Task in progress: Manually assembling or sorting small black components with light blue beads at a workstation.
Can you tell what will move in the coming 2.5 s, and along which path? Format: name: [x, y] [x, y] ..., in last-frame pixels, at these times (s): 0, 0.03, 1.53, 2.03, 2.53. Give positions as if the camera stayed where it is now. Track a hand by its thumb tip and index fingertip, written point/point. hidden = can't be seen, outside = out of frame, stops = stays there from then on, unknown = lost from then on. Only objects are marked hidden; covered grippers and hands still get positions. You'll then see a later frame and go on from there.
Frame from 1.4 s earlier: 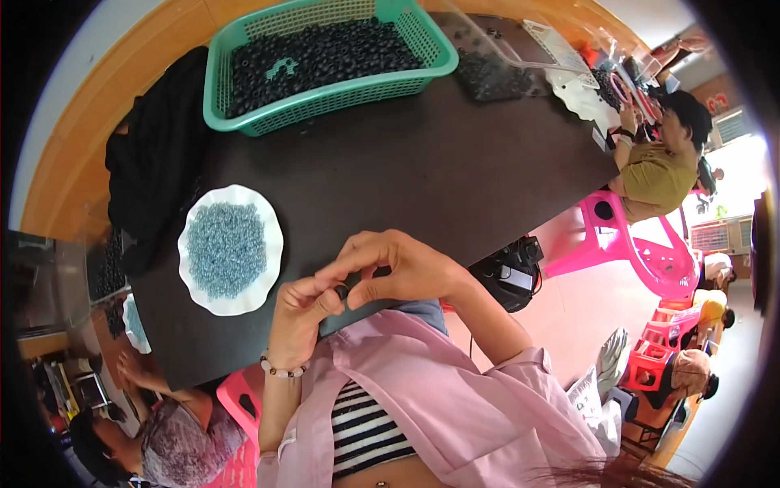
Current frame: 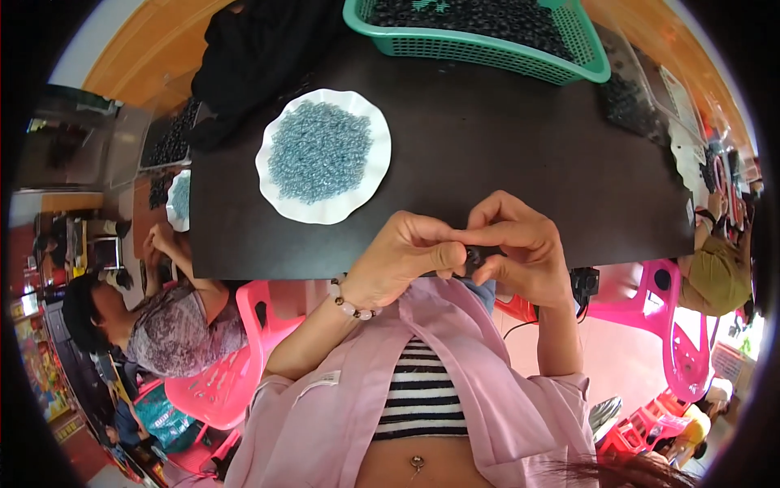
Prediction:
small black component: [474, 257] [474, 257] [456, 254] [457, 237] [461, 234]
left hand: [465, 247]/[474, 250] [464, 247]/[474, 252] [447, 249]/[457, 253] [437, 230]/[449, 244] [437, 224]/[452, 239]
right hand: [474, 287]/[460, 236] [474, 289]/[459, 236] [457, 267]/[446, 236] [455, 256]/[454, 221] [468, 247]/[481, 233]

